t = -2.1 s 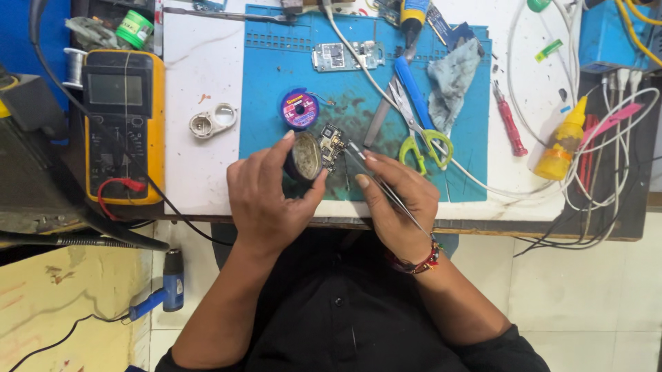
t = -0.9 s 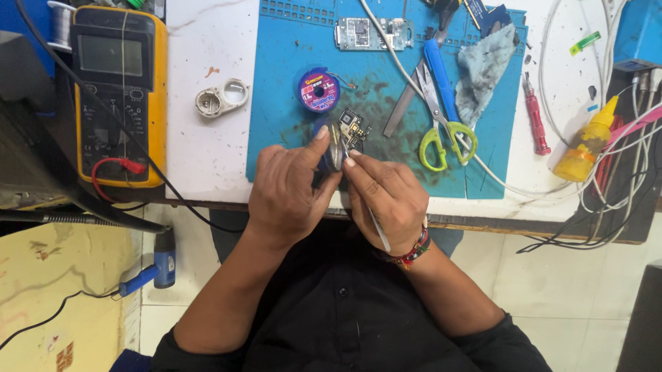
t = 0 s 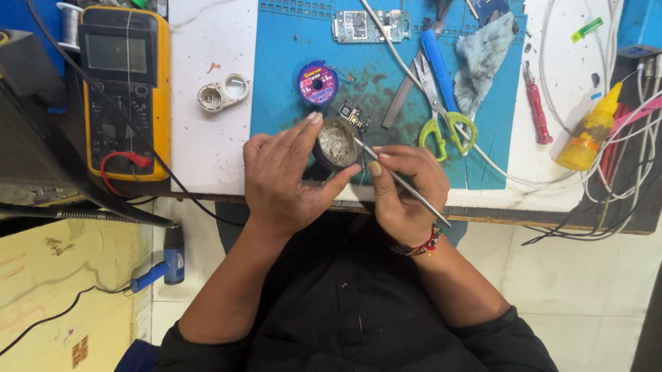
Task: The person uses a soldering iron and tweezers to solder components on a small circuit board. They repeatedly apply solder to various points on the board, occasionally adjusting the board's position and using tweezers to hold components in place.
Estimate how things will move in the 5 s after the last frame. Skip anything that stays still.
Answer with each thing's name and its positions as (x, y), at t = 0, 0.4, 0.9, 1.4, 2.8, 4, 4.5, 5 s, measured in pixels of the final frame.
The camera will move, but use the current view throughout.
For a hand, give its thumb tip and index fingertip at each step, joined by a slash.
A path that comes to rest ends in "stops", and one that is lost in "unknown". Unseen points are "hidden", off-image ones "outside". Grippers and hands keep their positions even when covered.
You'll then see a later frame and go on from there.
metal tweezers: (401, 182) (394, 173) (391, 170) (390, 171) (394, 160) (399, 162) (398, 158) (401, 166)
left hand: (356, 166)/(315, 115) (352, 164)/(320, 116) (351, 163)/(322, 117) (350, 163)/(325, 117) (350, 164)/(324, 118) stops
right hand: (372, 161)/(383, 158) (362, 154)/(372, 150) (362, 151)/(371, 145) (358, 152)/(366, 144) (363, 156)/(367, 141) (368, 158)/(374, 144) (366, 153)/(372, 139) (372, 163)/(380, 150)

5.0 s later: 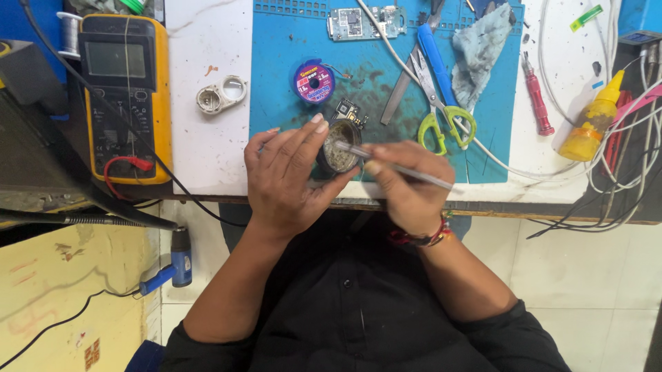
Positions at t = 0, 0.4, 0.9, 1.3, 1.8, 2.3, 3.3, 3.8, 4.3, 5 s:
round metal flux tin: (340, 147) (332, 144) (267, 94) (262, 85) stops
metal tweezers: (398, 167) (417, 156) (422, 156) (411, 177) (397, 178) (393, 179) (390, 179) (402, 173) (395, 176) (394, 177)
small circuit board: (350, 114) (350, 114) (350, 114) (350, 114) (335, 123) (338, 120) (334, 117) stops
purple desoldering wick spool: (314, 83) (314, 83) (314, 83) (310, 70) (306, 64) stops
left hand: (352, 169)/(319, 127) (349, 168)/(306, 121) (297, 124)/(259, 87) (325, 129)/(324, 94) (346, 161)/(334, 136) (347, 158)/(334, 139) (345, 159)/(333, 136) (351, 159)/(333, 125) (348, 154)/(326, 120) (346, 154)/(326, 122)
right hand: (369, 165)/(377, 153) (396, 154)/(402, 136) (407, 153)/(412, 126) (398, 169)/(397, 155) (381, 173)/(390, 161) (377, 172)/(384, 161) (376, 173)/(382, 162) (385, 170)/(390, 152) (384, 168)/(387, 159) (381, 170)/(383, 162)

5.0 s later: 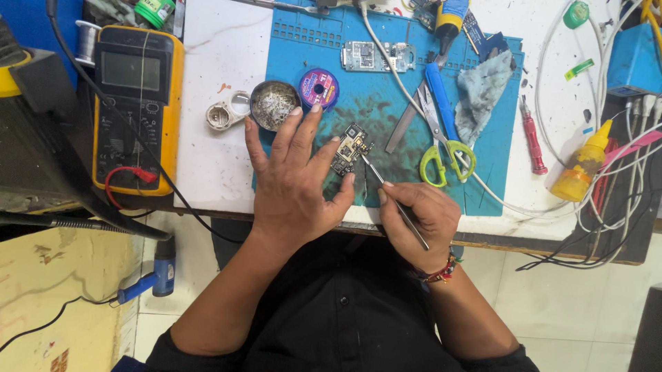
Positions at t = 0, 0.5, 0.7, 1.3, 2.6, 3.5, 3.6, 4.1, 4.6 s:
left hand: (350, 176)/(333, 144) (349, 176)/(332, 144) (351, 176)/(333, 145) (350, 177)/(332, 143) (351, 176)/(333, 144) (350, 175)/(333, 144) (350, 175)/(333, 144) (350, 176)/(333, 144) (360, 188)/(358, 161)

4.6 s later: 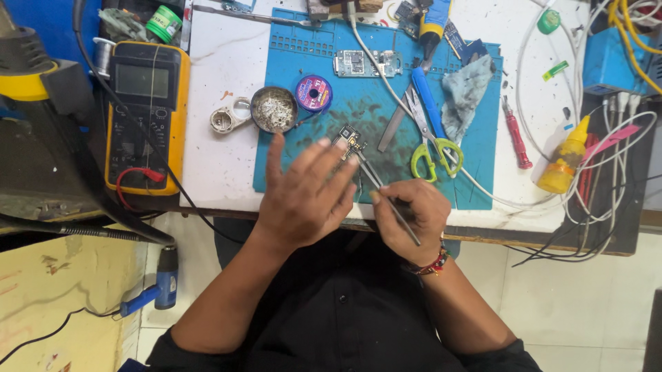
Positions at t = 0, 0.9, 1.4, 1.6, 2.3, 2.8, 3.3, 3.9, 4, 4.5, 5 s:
metal tweezers: (387, 197) (244, 204) (294, 250) (324, 315) (299, 156) (308, 158) stops
dark grey soldering iron: hidden hidden hidden (390, 47) (440, 236) (409, 205) (402, 201) stops
left hand: (354, 185)/(351, 159) (274, 178)/(263, 176) (319, 207)/(315, 211) (346, 292)/(348, 286) (331, 152)/(327, 146) (338, 156)/(334, 146) stops
right hand: (376, 193)/(386, 190) (247, 31)/(244, 18) unknown

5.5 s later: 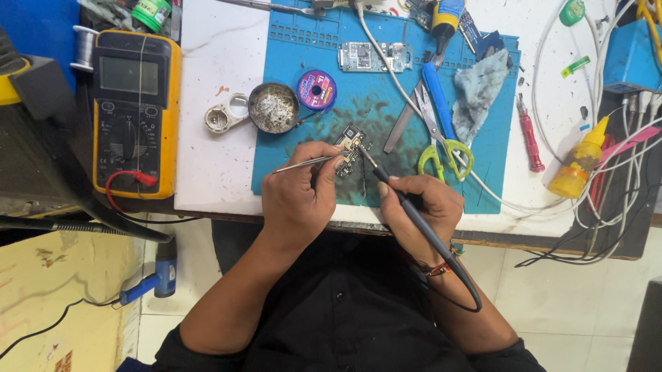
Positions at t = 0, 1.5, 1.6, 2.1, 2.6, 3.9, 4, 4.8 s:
metal tweezers: (310, 161) (311, 160) (311, 161) (309, 162) (288, 163) (305, 156) (303, 158) (299, 158)
dark grey soldering iron: (407, 206) (405, 213) (405, 212) (417, 213) (379, 181) (404, 210) stops
left hand: (339, 158)/(333, 150) (338, 160)/(333, 152) (339, 159)/(332, 153) (338, 159)/(332, 153) (324, 159)/(315, 150) (332, 155)/(327, 149) (331, 153)/(327, 149) (326, 154)/(322, 147)
right hand: (386, 185)/(395, 180) (384, 192)/(393, 189) (384, 191)/(393, 188) (394, 191)/(403, 173) (364, 171)/(365, 140) (378, 185)/(386, 179) (375, 186)/(384, 181) (373, 187)/(382, 184)

